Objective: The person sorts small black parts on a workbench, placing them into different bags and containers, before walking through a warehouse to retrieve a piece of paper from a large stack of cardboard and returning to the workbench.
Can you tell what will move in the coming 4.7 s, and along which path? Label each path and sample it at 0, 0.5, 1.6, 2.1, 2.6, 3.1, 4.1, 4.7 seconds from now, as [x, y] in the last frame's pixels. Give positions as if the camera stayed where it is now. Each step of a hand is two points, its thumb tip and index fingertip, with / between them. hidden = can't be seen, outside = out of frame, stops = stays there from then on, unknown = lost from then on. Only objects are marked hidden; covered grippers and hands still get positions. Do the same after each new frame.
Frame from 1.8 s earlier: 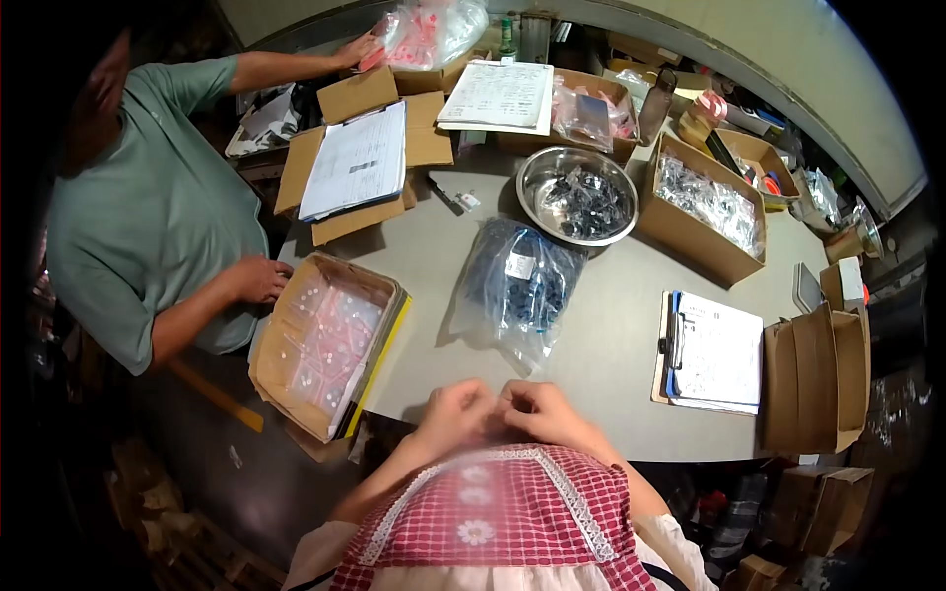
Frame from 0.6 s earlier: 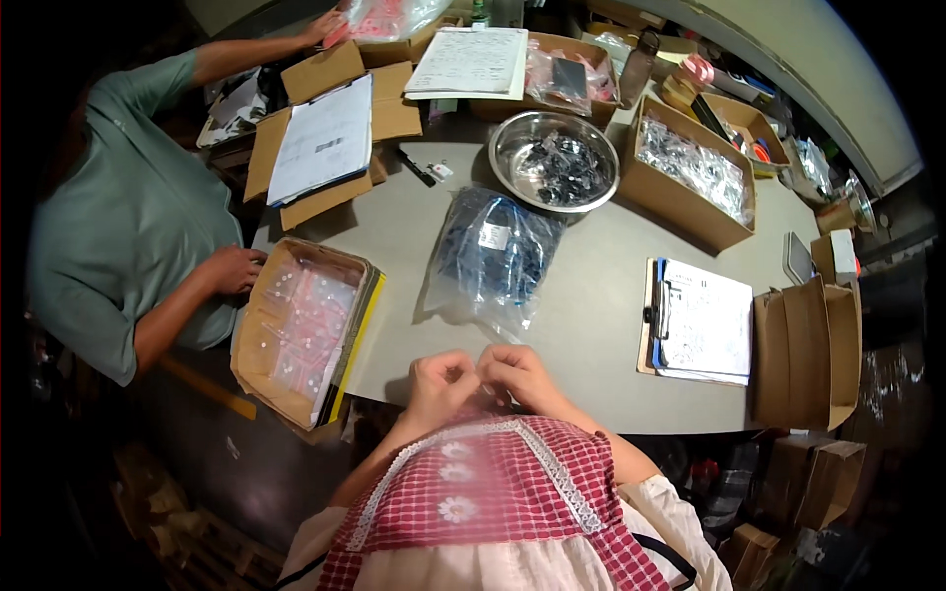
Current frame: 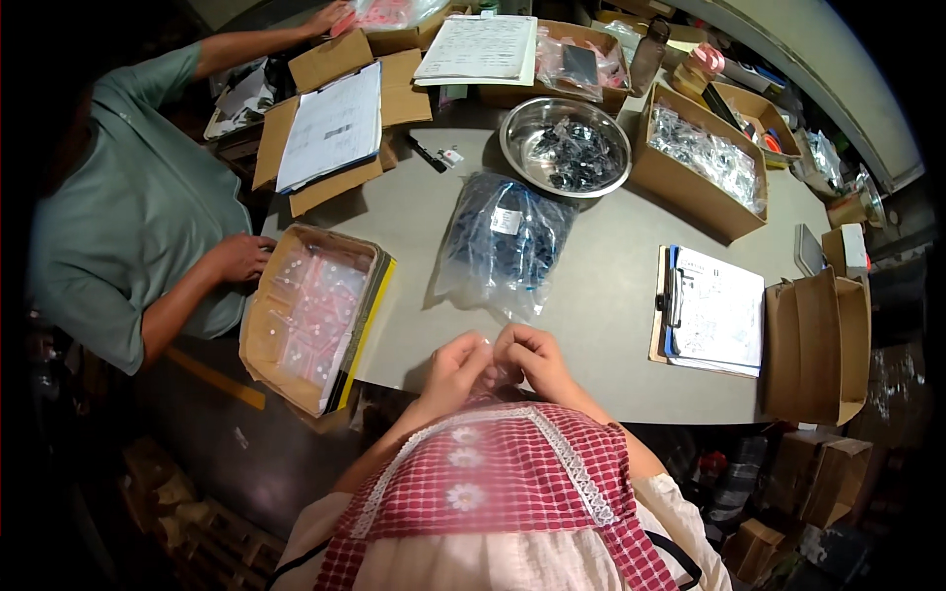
left hand: [488, 348]/[491, 359] [491, 359]/[492, 367] [473, 328]/[486, 331] [461, 336]/[448, 287] [498, 362]/[498, 351] [496, 303]/[483, 299] [473, 302]/[478, 289] [482, 297]/[486, 271]
right hand: [503, 351]/[501, 358] [503, 365]/[505, 369] [511, 349]/[503, 342] [506, 368]/[494, 327] [507, 397]/[482, 368] [512, 351]/[501, 328] [541, 264]/[541, 254] [540, 256]/[533, 249]

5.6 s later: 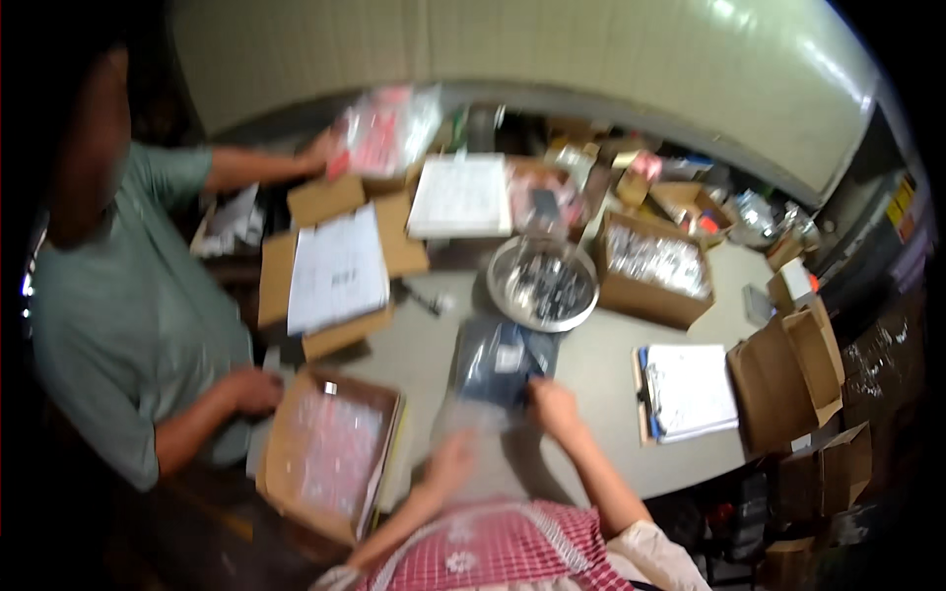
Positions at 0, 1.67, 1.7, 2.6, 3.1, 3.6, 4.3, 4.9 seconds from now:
large clear bag of black screws: [503, 366] [479, 351] [479, 349] [481, 353] [477, 373] stops
handful of black screws: hidden hidden hidden hidden [547, 387] [560, 405] stops
left hand: [477, 449]/[470, 430] [465, 444]/[452, 425] [463, 443]/[450, 424] [456, 442]/[452, 435] [485, 452]/[477, 442] [561, 458]/[558, 451] [583, 439]/[581, 432] [567, 446]/[561, 443]
right hand: [535, 399]/[533, 391] [471, 378]/[468, 362] [471, 376]/[467, 363] [471, 400]/[464, 382] [543, 388]/[540, 377] [616, 419]/[603, 399] [614, 431]/[619, 422] [601, 445]/[607, 440]

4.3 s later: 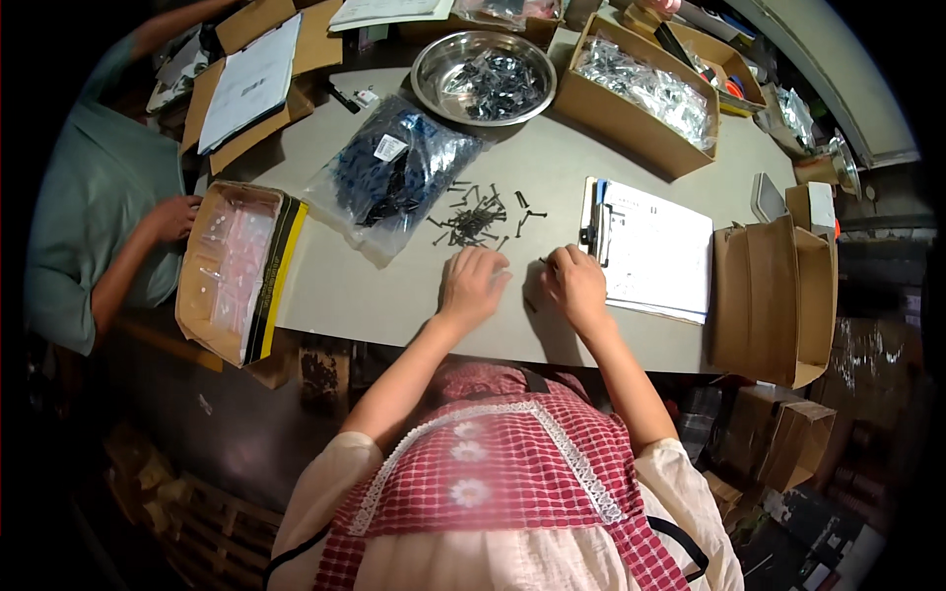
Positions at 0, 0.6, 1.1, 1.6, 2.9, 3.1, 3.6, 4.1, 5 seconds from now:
left hand: [506, 274]/[502, 264] [479, 277]/[471, 271] [451, 253]/[454, 248] [440, 242]/[452, 250] [479, 274]/[479, 246] [489, 290]/[472, 273] [488, 298]/[472, 293] [481, 304]/[480, 287] [484, 291]/[476, 285]
right hand: [550, 275]/[557, 266] [528, 287]/[538, 284] [484, 250]/[482, 238] [476, 244]/[466, 232] [504, 251]/[499, 247] [498, 258]/[491, 250] [524, 253]/[521, 235] [499, 327]/[483, 309] [539, 229]/[543, 220]

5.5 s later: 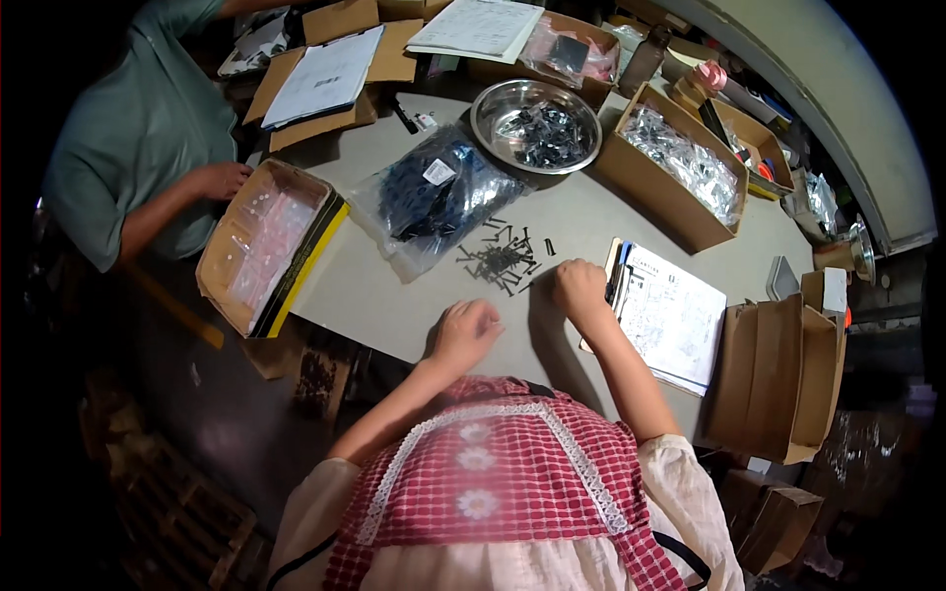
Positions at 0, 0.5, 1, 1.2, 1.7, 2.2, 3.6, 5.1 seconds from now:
left hand: [498, 326]/[490, 321] [531, 322]/[524, 314] [520, 316]/[513, 309] [520, 324]/[515, 313] [515, 324]/[507, 319] stops
right hand: [564, 283]/[566, 280] [532, 318]/[527, 294] [565, 272]/[568, 274] [550, 292]/[552, 287] [541, 293]/[534, 276] [545, 273]/[542, 267] [542, 311]/[548, 303] [532, 290]/[535, 278]

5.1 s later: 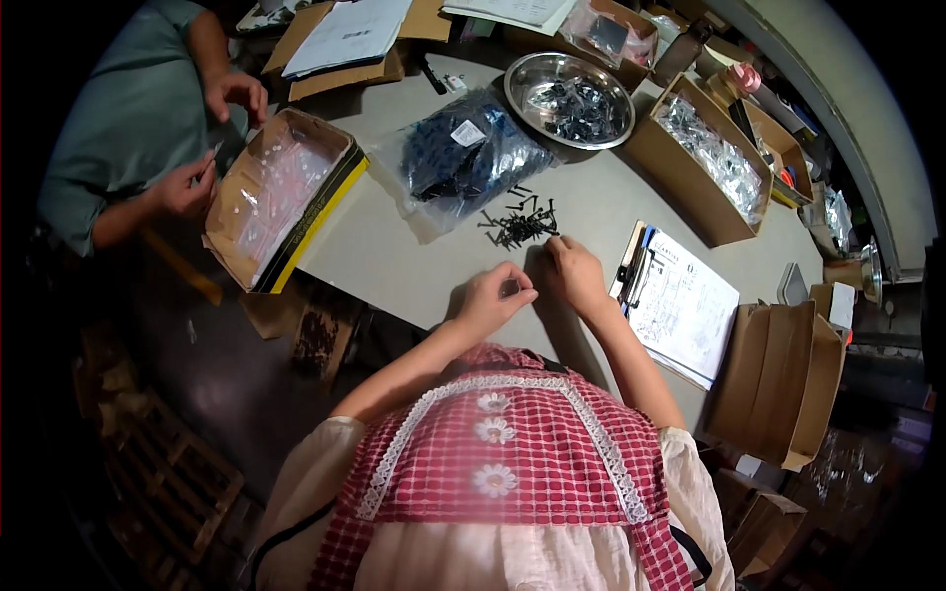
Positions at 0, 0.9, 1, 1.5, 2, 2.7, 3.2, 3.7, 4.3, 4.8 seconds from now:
right hand: [552, 263]/[556, 251] [553, 278]/[556, 270] [532, 294]/[527, 278] [564, 243]/[565, 240] [537, 292]/[533, 270] [553, 232]/[562, 215] [570, 247]/[575, 243] [558, 221]/[549, 205] [572, 224]/[568, 219] [548, 278]/[544, 262]

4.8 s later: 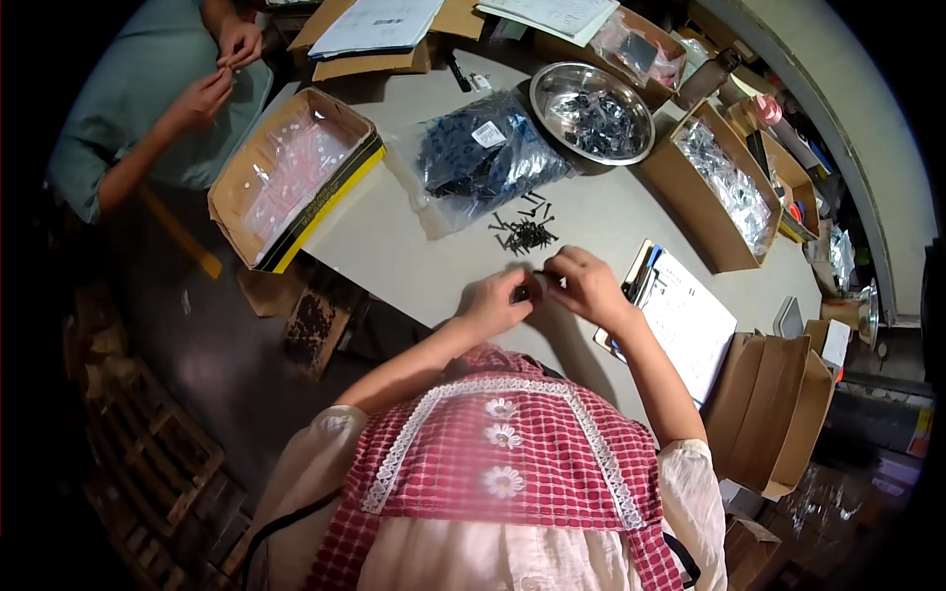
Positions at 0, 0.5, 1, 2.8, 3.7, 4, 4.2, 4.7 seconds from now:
small clear zip bag: [525, 291] [520, 296] [513, 293] [582, 273] hidden hidden hidden hidden
yellow-sided cardboard box of small zip bags: [294, 179] [294, 179] [294, 179] [294, 179] [287, 178] [290, 217] [320, 228] [543, 202]
left hand: [536, 299]/[532, 287] [538, 297]/[536, 282] [521, 297]/[527, 279] [413, 228]/[413, 219] [247, 251]/[269, 259] [262, 323]/[272, 309] [262, 346]/[283, 316] [353, 250]/[357, 224]
right hand: [553, 286]/[551, 271] [535, 299]/[522, 278] [550, 306]/[537, 288] [607, 267]/[603, 271] [546, 213]/[571, 171] [498, 236]/[505, 195] [490, 242]/[475, 189] [648, 296]/[640, 262]

